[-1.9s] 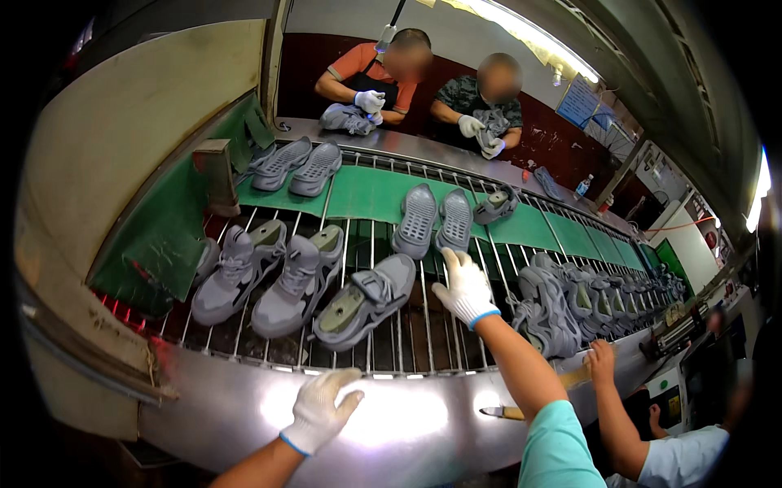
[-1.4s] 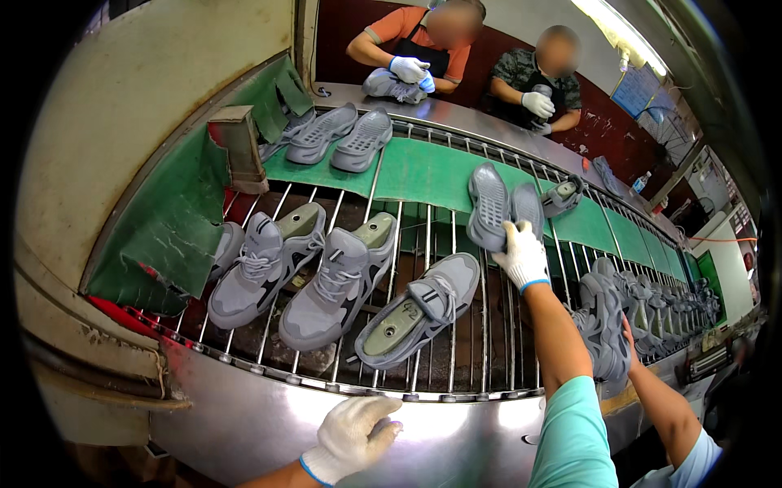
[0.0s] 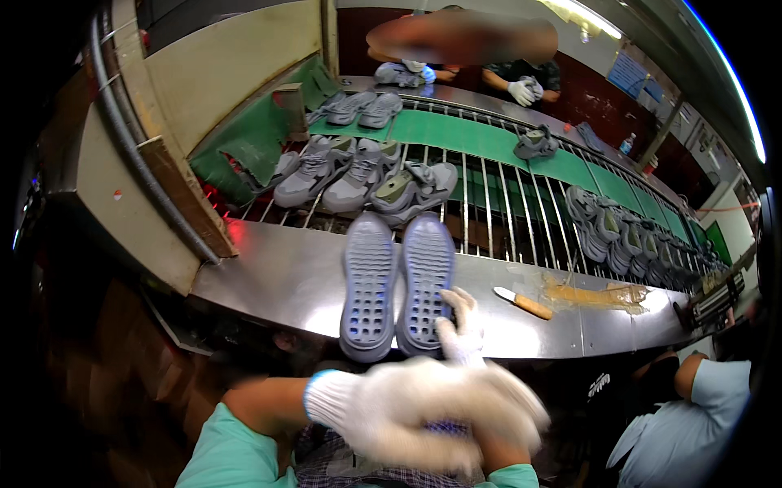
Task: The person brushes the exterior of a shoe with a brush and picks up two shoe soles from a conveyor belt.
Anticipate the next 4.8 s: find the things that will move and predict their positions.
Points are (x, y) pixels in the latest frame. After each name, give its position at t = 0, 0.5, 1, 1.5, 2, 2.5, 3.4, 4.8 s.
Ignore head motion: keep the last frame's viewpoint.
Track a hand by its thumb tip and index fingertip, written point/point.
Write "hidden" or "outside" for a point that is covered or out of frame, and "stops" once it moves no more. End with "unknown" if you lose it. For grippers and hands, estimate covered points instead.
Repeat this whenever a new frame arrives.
gray shoe sole: (369, 288) (290, 271) (247, 253) stops
gray shoe sole: (424, 284) (382, 277) (322, 276) (329, 263) (324, 269) (326, 278) (328, 283) (378, 325)
gray laced shoe upper: (413, 192) (413, 192) (413, 192) (414, 198) (430, 213) (419, 343) (421, 389) (392, 405)
left hand: (458, 458)/(501, 422) (308, 347)/(291, 325) (320, 300)/(300, 277) (318, 303)/(306, 286) (312, 298)/(303, 283) (308, 289)/(305, 271) (322, 217)/(321, 219) (369, 332)/(391, 315)
right hand: (439, 319)/(444, 293) (393, 310)/(396, 288) (397, 246)/(419, 222) (416, 169)/(425, 170) (480, 158)/(450, 183) (452, 329)/(425, 338) (452, 385)/(419, 382) (419, 394)/(385, 390)

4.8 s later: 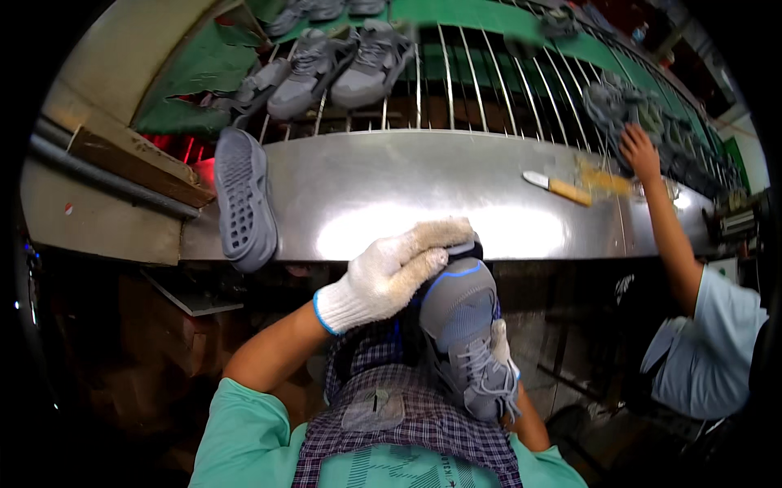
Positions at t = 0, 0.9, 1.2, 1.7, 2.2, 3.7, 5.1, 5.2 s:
gray shoe sole: (462, 251) (478, 261) (454, 267) (490, 269) (494, 272) (459, 291) (455, 287) (451, 291)
gray laced shoe upper: (467, 335) (465, 338) (486, 329) (495, 332) (495, 334) (392, 334) (403, 329) (402, 329)
left hand: (439, 258)/(461, 229) (443, 285)/(469, 251) (441, 312)/(446, 234) (456, 319)/(472, 269) (463, 327)/(478, 274) (403, 260)/(394, 197) (437, 219)/(418, 221) (434, 219)/(417, 221)
right hand: (492, 317)/(448, 314) (497, 312)/(450, 312) (517, 294)/(466, 293) (526, 296)/(475, 294) (519, 303)/(470, 298) (437, 403)/(450, 338) (449, 295)/(458, 237) (449, 313)/(454, 257)

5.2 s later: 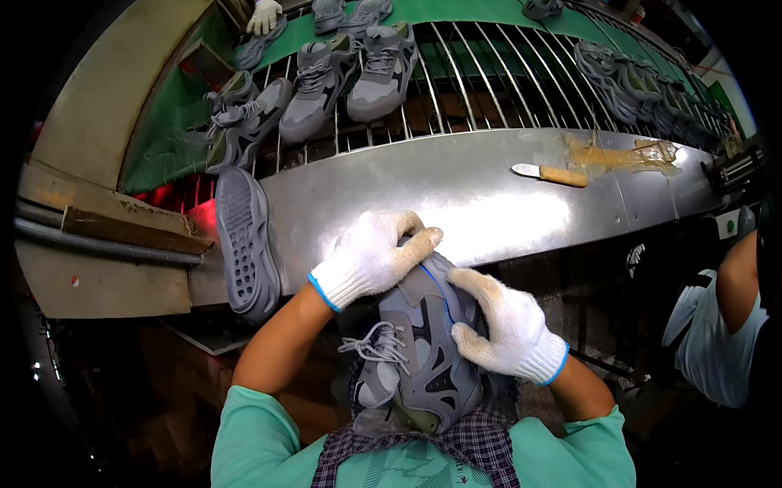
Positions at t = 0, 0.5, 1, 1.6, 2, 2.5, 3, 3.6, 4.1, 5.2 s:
gray shoe sole: (462, 303) (462, 296) (471, 346) (410, 302) (437, 300) (476, 323) (473, 362) (482, 328) (488, 327) (502, 99)
gray laced shoe upper: (418, 351) (415, 343) (407, 359) (389, 389) (391, 312) (425, 320) (426, 319) (450, 285) (452, 290) (435, 154)
left hand: (433, 235)/(417, 237) (351, 216)/(381, 217) (361, 228)/(373, 203) (341, 251)/(358, 203) (393, 344)/(393, 270) (420, 350)/(431, 284) (408, 240)/(424, 261) (461, 372)/(430, 340) (466, 371)/(434, 344) (435, 173)/(366, 70)
right hand: (462, 324)/(459, 270) (475, 320)/(460, 288) (406, 276)/(387, 235) (399, 388)/(413, 259) (484, 286)/(456, 276) (474, 313)/(469, 271) (484, 387)/(473, 324) (475, 364)/(492, 308) (476, 363)/(488, 308) (504, 84)/(480, 82)

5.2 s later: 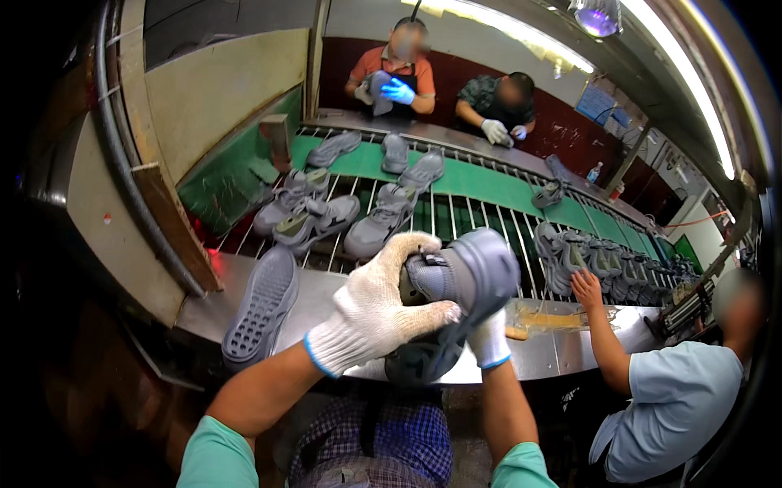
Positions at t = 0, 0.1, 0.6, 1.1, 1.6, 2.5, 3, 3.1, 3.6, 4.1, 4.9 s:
gray shoe sole: (486, 278) (459, 257) (481, 282) (432, 269) (406, 272) (402, 276) (460, 257) (473, 268) (480, 336) (460, 351) (390, 327)
gray laced shoe upper: (434, 305) (418, 304) (439, 309) (397, 294) (367, 293) (367, 291) (431, 291) (451, 307) (437, 359) (426, 372) (358, 345)
left hand: (447, 317)/(426, 245) (436, 285)/(405, 230) (461, 304)/(446, 251) (404, 265)/(378, 225) (374, 256)/(341, 220) (366, 257)/(337, 225) (439, 314)/(422, 258) (453, 338)/(447, 284) (487, 404)/(511, 389) (478, 431)/(499, 421) (413, 419)/(425, 406)
right hand: (488, 266)/(471, 259) (494, 246)/(489, 226) (446, 245)/(443, 251) (420, 237)/(435, 211) (406, 299)/(414, 274) (405, 318)/(409, 296) (469, 279)/(489, 253) (486, 285)/(498, 258) (526, 353)/(529, 333) (503, 369)/(512, 359) (414, 367)/(431, 340)

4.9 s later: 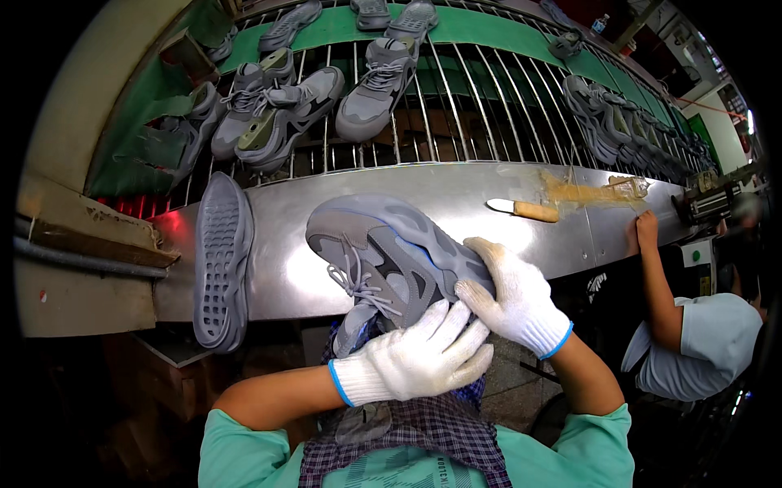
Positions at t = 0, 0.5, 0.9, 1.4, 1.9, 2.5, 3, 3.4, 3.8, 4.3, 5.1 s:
gray shoe sole: (415, 232) (409, 225) (403, 223) (397, 232) (398, 231) (410, 127) (491, 240) (476, 291) (458, 303) (537, 109) (573, 126)
gray laced shoe upper: (376, 268) (372, 267) (372, 265) (361, 271) (354, 264) (355, 233) (429, 291) (435, 327) (415, 326) (503, 114) (584, 110)
gray laced shoe upper: (376, 89) (376, 89) (376, 89) (376, 89) (376, 89) (376, 89) (376, 89) (376, 89) (376, 89) (376, 89) (395, 112)
left hand: (469, 360)/(482, 343) (464, 363)/(479, 347) (464, 359)/(476, 345) (449, 348)/(462, 338) (438, 341)/(450, 331) (363, 211)/(311, 148) (502, 357)/(530, 342) (498, 403)/(514, 396) (434, 411)/(451, 410) (332, 284)/(314, 260) (332, 282)/(317, 266)
right hand: (460, 286)/(474, 240) (433, 260)/(439, 226) (418, 236)/(422, 217) (379, 208)/(400, 226) (437, 268)/(460, 245) (427, 179)/(461, 121) (558, 293)/(566, 228) (524, 343)/(542, 308) (485, 338)/(446, 306) (548, 98)/(543, 100) (408, 118)/(430, 114)

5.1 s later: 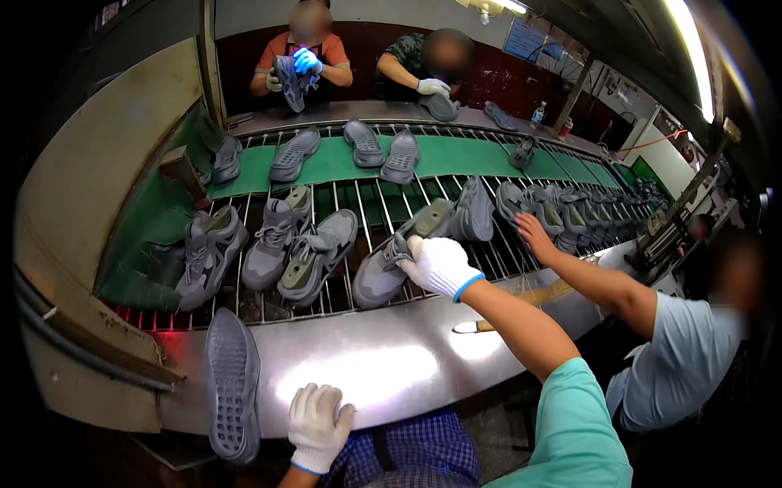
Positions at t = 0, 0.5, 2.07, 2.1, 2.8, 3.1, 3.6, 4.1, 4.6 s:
gray shoe sole: (232, 384) (232, 384) (410, 411) (408, 411) (396, 406) (395, 405) (424, 400) (429, 401) (416, 411)
gray laced shoe upper: (393, 260) (375, 440) (427, 457) (425, 457) (413, 455) (414, 460) (438, 456) (439, 456) (458, 449)
left hand: (349, 406)/(335, 394) (366, 447)/(320, 393) (398, 417)/(405, 391) (398, 416)/(405, 390) (386, 419)/(388, 393) (385, 410)/(391, 386) (411, 411)/(422, 385) (405, 412)/(422, 390) (410, 448)/(404, 390)
right hand: (402, 262)/(419, 256) (461, 435)/(451, 430) (445, 442)/(410, 444) (442, 444)/(409, 446) (427, 441)/(399, 438) (430, 444)/(404, 430) (459, 435)/(420, 430) (459, 436)/(418, 434) (469, 433)/(438, 429)

